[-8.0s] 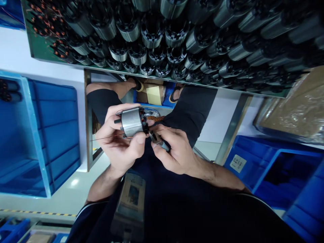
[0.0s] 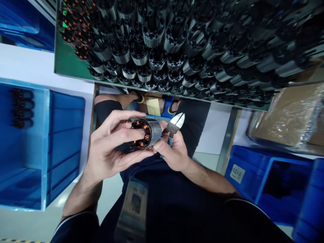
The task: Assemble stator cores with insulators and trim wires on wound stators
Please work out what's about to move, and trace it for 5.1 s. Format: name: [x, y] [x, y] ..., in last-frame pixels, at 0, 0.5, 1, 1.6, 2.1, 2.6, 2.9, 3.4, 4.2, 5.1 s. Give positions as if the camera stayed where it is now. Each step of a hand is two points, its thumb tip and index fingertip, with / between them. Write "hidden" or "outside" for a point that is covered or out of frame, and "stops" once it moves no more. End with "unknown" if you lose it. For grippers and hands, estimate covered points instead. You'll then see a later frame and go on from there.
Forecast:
wire cutters with teal handles: [173, 126] [179, 130] [167, 128] [196, 120] [160, 144] [162, 129] [174, 129] [160, 139] [155, 147] [183, 141]
copper-wound stator: [147, 133] [136, 125] [139, 125] [131, 123] [129, 121] [127, 120] outside [21, 137] [23, 133] [23, 133]
copper-wound stator: hidden hidden hidden hidden hidden hidden hidden hidden [72, 53] [128, 139]
left hand: [152, 156]/[146, 137] [150, 140]/[137, 136] [150, 140]/[142, 137] [138, 133]/[136, 127] unknown
right hand: [150, 146]/[153, 143] [153, 145]/[149, 149] [154, 147]/[155, 147] [176, 131]/[168, 129] [151, 147]/[152, 148] [157, 133]/[146, 131] [167, 134]/[164, 133] [152, 144]/[152, 141] [148, 149]/[145, 144] [135, 151]/[134, 137]

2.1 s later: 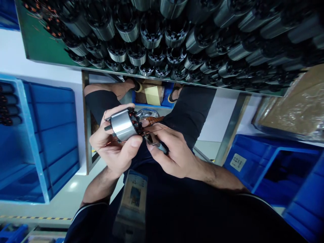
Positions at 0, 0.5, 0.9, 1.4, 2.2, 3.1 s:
wire cutters with teal handles: [156, 142] [159, 124] [173, 121] [158, 133] [153, 141] [184, 147]
copper-wound stator: [117, 117] [115, 115] outside [11, 135] [12, 131] [12, 131]
copper-wound stator: hidden hidden hidden hidden [36, 27] [114, 141]
right hand: [146, 146]/[147, 147] [153, 128]/[141, 126] [166, 127]/[162, 125] [150, 137]/[150, 134] [145, 144]/[142, 138] [120, 162]/[122, 139]

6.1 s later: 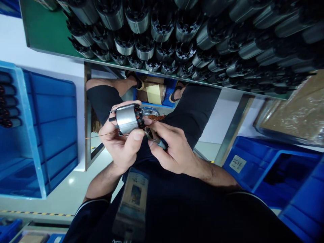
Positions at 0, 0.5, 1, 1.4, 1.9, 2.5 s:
wire cutters with teal handles: [155, 138] [158, 138] [156, 109] [164, 118] [159, 124] [151, 125]
copper-wound stator: hidden hidden [107, 108] outside [9, 139] [9, 135]
right hand: [150, 141]/[148, 142] [152, 141]/[143, 136] [154, 116]/[145, 114] [160, 122]/[158, 122] [154, 131]/[153, 125] [151, 134]/[144, 122]

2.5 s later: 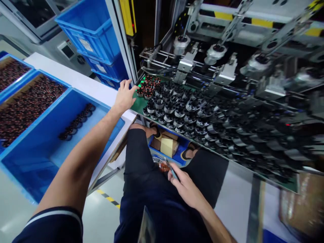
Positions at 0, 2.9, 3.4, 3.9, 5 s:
wire cutters with teal handles: [171, 169] [184, 161] [181, 165] [176, 166] [192, 168]
copper-wound stator: [141, 91] [142, 143] [46, 151] [54, 144] [62, 143]
copper-wound stator: hidden hidden [149, 96] [149, 96] [143, 116]
left hand: [136, 100]/[138, 90] [151, 146]/[150, 142] [61, 140]/[54, 146] [70, 134]/[61, 137] [151, 119]/[142, 118]
right hand: [171, 177]/[165, 165] [182, 166]/[173, 159] [178, 170]/[174, 168] [173, 171]/[169, 168] [181, 165]/[175, 168]

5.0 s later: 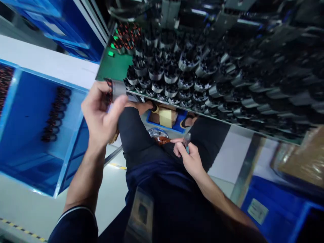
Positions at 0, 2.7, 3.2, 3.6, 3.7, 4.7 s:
wire cutters with teal handles: [186, 142] [185, 137] hidden hidden hidden [172, 154]
copper-wound stator: [114, 92] [91, 129] [34, 154] [40, 150] [40, 144] [46, 144]
copper-wound stator: hidden hidden [123, 49] [123, 49] [123, 49] [98, 62]
left hand: [123, 95]/[113, 95] [94, 134]/[94, 131] [46, 144]/[40, 147] [52, 142]/[45, 145] [44, 137]/[35, 138] [110, 64]/[105, 67]

